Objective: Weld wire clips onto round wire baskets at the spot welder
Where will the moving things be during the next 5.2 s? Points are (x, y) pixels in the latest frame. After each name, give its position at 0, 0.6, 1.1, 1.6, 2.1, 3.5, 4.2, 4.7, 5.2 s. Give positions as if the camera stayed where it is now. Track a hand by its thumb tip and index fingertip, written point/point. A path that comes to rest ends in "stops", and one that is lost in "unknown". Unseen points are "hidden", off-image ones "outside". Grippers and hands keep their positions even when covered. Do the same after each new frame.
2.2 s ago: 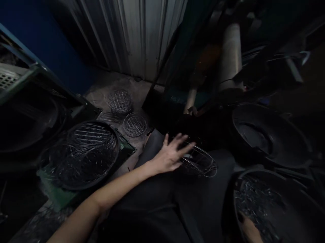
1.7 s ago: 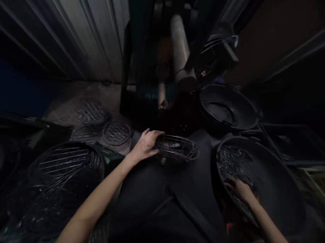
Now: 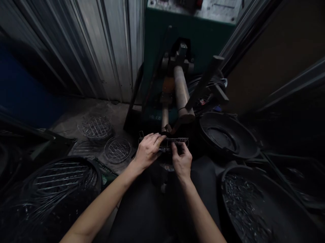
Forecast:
round wire basket: (167, 144) (167, 141) (170, 140) (176, 174) (177, 172) (181, 172) (170, 152) (169, 148) (171, 146)
small wire clip: hidden hidden hidden hidden hidden hidden (177, 150) (173, 144) (174, 142)
left hand: (159, 148)/(165, 137) (160, 144)/(166, 132) (160, 145)/(165, 133) (178, 181)/(183, 158) (166, 182)/(168, 158) (168, 174)/(176, 157) (158, 154)/(170, 143) (155, 150)/(167, 139) (161, 149)/(167, 136)
right hand: (173, 143)/(172, 145) (173, 138)/(172, 140) (189, 150)/(190, 145) (232, 224)/(231, 224) (233, 227)/(230, 224) (237, 200)/(235, 199) (176, 152)/(176, 154) (173, 145)/(173, 147) (174, 143)/(174, 145)

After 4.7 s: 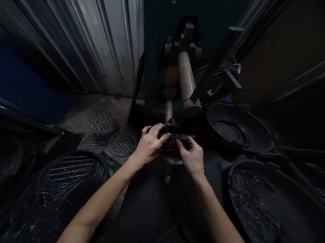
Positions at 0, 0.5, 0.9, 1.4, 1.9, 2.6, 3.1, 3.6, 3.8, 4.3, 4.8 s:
round wire basket: (173, 142) (174, 140) (175, 136) (174, 135) (175, 138) (183, 185) (181, 177) (182, 178) (181, 178) (179, 176) (182, 175)
small wire clip: (177, 138) (178, 136) (178, 132) (178, 130) hidden hidden hidden hidden hidden hidden hidden
left hand: (158, 144)/(170, 134) (164, 143)/(170, 130) (165, 139)/(170, 126) (166, 138)/(170, 125) (164, 142)/(170, 125) (165, 175)/(161, 154) (167, 162)/(162, 148) (163, 161)/(160, 158) (162, 163)/(160, 157) (163, 163)/(159, 155) (165, 162)/(160, 152)
right hand: (177, 140)/(177, 142) (178, 138)/(177, 140) (178, 133)/(178, 135) (177, 132)/(176, 133) (231, 163)/(234, 161) (224, 189)/(218, 179) (209, 185)/(209, 184) (208, 182)/(208, 181) (207, 176)/(206, 175) (210, 181)/(210, 175) (207, 185)/(208, 186)

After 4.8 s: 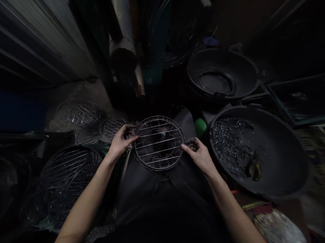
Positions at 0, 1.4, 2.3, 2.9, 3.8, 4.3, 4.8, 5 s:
round wire basket: (159, 142) (158, 142) (158, 145) (156, 138) (158, 148) (156, 147) (151, 148) (151, 147)
left hand: (139, 136)/(135, 128) (139, 134)/(134, 125) (137, 144)/(125, 122) (134, 146)/(114, 141) (121, 152)/(117, 143) (125, 155)/(117, 146) (121, 160)/(112, 150) (119, 160)/(111, 150)
right hand: (181, 144)/(185, 144) (181, 141)/(185, 141) (181, 146)/(185, 124) (184, 142)/(212, 130) (190, 126)/(189, 130) unknown

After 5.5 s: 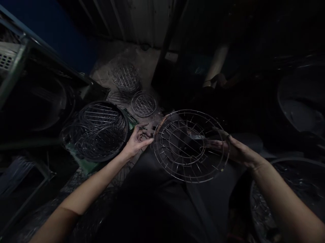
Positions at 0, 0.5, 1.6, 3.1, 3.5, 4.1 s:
round wire basket: (191, 145) (191, 146) (192, 147) outside (301, 125) (313, 126)
left hand: (153, 140)/(147, 125) (154, 139)/(152, 124) (157, 137)/(154, 127) (200, 52)/(219, 70) (214, 50)/(229, 72) (217, 47)/(230, 74)
right hand: (226, 133)/(211, 128) (226, 136)/(211, 131) (226, 140)/(215, 130) unknown

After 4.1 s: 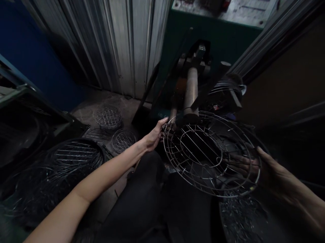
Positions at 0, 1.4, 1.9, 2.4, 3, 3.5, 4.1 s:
round wire basket: (209, 153) (239, 166) (154, 170) (163, 127) (156, 131) (158, 134) (157, 134)
left hand: (166, 117)/(176, 127) (168, 133)/(178, 141) (122, 134)/(126, 140) (150, 71)/(148, 94) (126, 92)/(134, 99) (126, 98)/(134, 103) (125, 99)/(134, 104)

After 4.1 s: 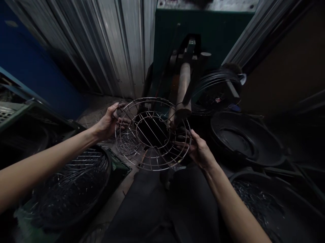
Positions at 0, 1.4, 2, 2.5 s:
round wire basket: (153, 134) (151, 137) (150, 156) (162, 202)
left hand: (118, 103)/(128, 106) (120, 97)/(130, 107) (124, 110)/(131, 125) unknown
right hand: (190, 130)/(182, 130) (185, 133)/(181, 132) (185, 154)/(178, 153) (183, 197)/(183, 190)

